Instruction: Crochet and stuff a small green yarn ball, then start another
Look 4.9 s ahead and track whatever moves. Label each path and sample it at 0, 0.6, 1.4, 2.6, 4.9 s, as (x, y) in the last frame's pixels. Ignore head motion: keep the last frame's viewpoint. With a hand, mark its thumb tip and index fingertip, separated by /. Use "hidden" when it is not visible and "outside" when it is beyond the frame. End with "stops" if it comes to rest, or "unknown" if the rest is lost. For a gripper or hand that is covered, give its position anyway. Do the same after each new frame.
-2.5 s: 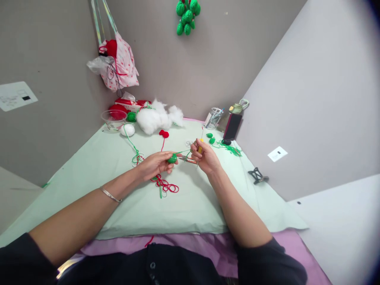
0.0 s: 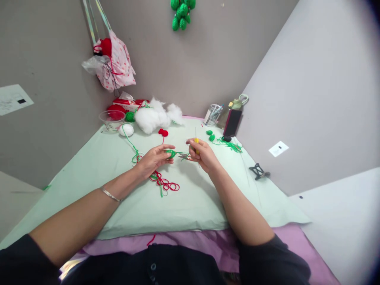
yellow-handled crochet hook: (197, 146) (197, 143) (234, 140) (207, 139) (189, 145)
small green crocheted ball: (172, 154) (174, 154) (222, 143) hidden (224, 145)
larger green yarn ball: (129, 116) (129, 116) (129, 116) (129, 116) (131, 108)
tangled red yarn: (166, 184) (166, 184) (166, 184) (161, 152) (165, 155)
left hand: (174, 154)/(176, 149) (175, 153)/(175, 153) (172, 150)/(173, 153) (145, 159)/(145, 159) (144, 102)/(144, 100)
right hand: (189, 141)/(188, 145) (190, 142)/(190, 148) (228, 133)/(230, 132) (195, 138)/(195, 134) (181, 145)/(179, 145)

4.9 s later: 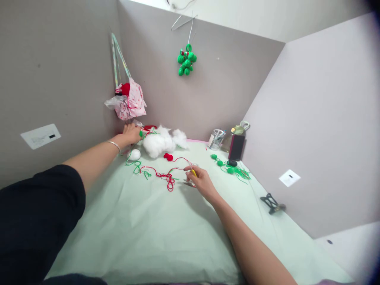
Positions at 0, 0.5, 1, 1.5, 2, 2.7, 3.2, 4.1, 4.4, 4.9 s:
yellow-handled crochet hook: (194, 173) (185, 177) (175, 151) (157, 152) (157, 154) (163, 143) (173, 190) (183, 171) (174, 169) (178, 170)
larger green yarn ball: (141, 135) (176, 174) (153, 177) (153, 177) (153, 177) (153, 177) (153, 177) (154, 174) (162, 165) (168, 174)
green and red yarn scraps: (154, 132) (154, 132) (154, 131) (149, 125) (153, 129) (152, 123) (209, 134) hidden hidden hidden
left hand: (153, 131)/(153, 128) (176, 183)/(178, 176) (155, 129)/(155, 126) (153, 118)/(153, 117) (157, 125)/(157, 125) (153, 120)/(150, 120) (216, 132)/(211, 131) (148, 176)/(153, 171) (158, 170)/(159, 164) (163, 178)/(165, 176)
right hand: (186, 173)/(184, 172) (178, 174)/(174, 175) (175, 150)/(164, 142) (160, 150)/(150, 146) (160, 152)/(151, 147) (162, 142)/(158, 137) (180, 189)/(170, 189) (173, 172)/(170, 174) (161, 171)/(161, 160) (169, 169)/(168, 176)

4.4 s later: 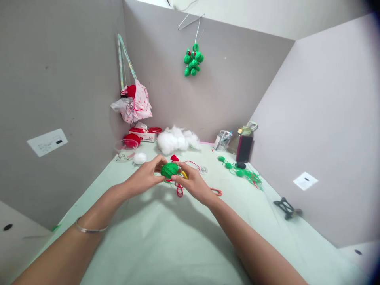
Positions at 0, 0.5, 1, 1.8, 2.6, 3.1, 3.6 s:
yellow-handled crochet hook: (184, 174) (190, 175) (200, 173) (190, 163) (241, 160) (307, 181) (225, 177)
larger green yarn ball: (170, 169) (177, 179) (162, 175) (170, 190) (146, 170) (134, 161) (165, 179)
smaller green yarn ball: hidden hidden (193, 164) (166, 153) (156, 153) stops
left hand: (167, 176)/(168, 169) (173, 184)/(175, 182) (165, 172)/(162, 171) (174, 194)/(174, 193) unknown
right hand: (171, 176)/(170, 164) (180, 174)/(178, 182) (197, 159)/(191, 167) (181, 161)/(179, 163) (232, 156)/(231, 163) (325, 163)/(333, 167) (210, 170)/(207, 177)

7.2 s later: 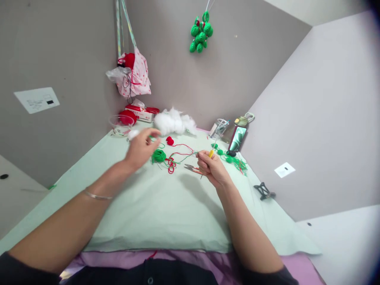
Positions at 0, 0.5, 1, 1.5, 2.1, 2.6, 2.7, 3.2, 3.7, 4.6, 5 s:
yellow-handled crochet hook: (210, 156) (205, 159) (199, 163) (199, 162) (198, 162) (200, 161) stops
left hand: (164, 144)/(162, 138) (179, 150)/(184, 155) (181, 153)/(181, 166) (186, 165)/(185, 165) (181, 166)/(179, 167) (182, 164)/(179, 165) (182, 163)/(179, 165) (182, 161)/(179, 163) (185, 163)/(185, 160) (188, 164)/(185, 163) (187, 165)/(183, 166)
right hand: (198, 152)/(199, 158) (191, 158)/(193, 166) (183, 166)/(183, 166) (186, 164)/(189, 165) (183, 165)/(186, 165) (184, 163)/(187, 163) stops

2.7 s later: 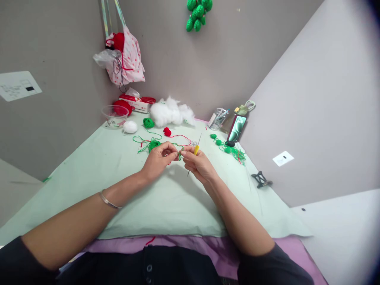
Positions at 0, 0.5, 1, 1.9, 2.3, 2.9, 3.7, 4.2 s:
yellow-handled crochet hook: (196, 150) (197, 151) (197, 151) (199, 151) (198, 151) (197, 152) (203, 156) (207, 145)
left hand: (179, 153)/(176, 155) (179, 151)/(176, 153) (181, 153)/(182, 150) (184, 154)/(182, 153) (184, 155)/(180, 156) (180, 148)/(176, 153) stops
right hand: (180, 152)/(184, 153) (180, 153)/(185, 152) (181, 153)/(185, 153) (182, 152)/(186, 153) (182, 152)/(185, 153) (192, 144)/(183, 143) (199, 144)/(192, 137) (194, 144)/(190, 146)

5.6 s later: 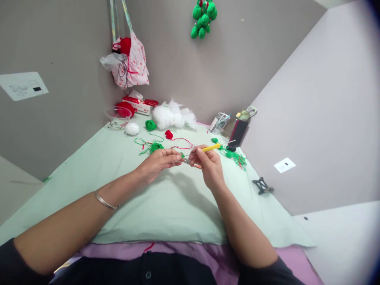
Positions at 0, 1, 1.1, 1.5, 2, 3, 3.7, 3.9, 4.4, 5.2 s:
yellow-handled crochet hook: (211, 148) (210, 148) (209, 149) (233, 170) (227, 194) (228, 202) (232, 199) (218, 193) (219, 200) (218, 203)
left hand: (184, 155)/(183, 158) (182, 144)/(176, 156) (178, 137)/(175, 150) (186, 142)/(186, 151) (161, 136)/(193, 155) (191, 186)/(192, 162) (192, 190)/(192, 166) (194, 193)/(192, 163) (191, 189)/(189, 162) (194, 179)/(198, 168)
right hand: (197, 147)/(193, 154) (199, 148)/(196, 150) (199, 149)/(195, 151) (220, 172)/(213, 176) (209, 191)/(201, 191) (205, 193)/(199, 189) (211, 192)/(203, 188) (202, 188)/(196, 186) (198, 190)/(192, 187) (197, 193)/(191, 188)

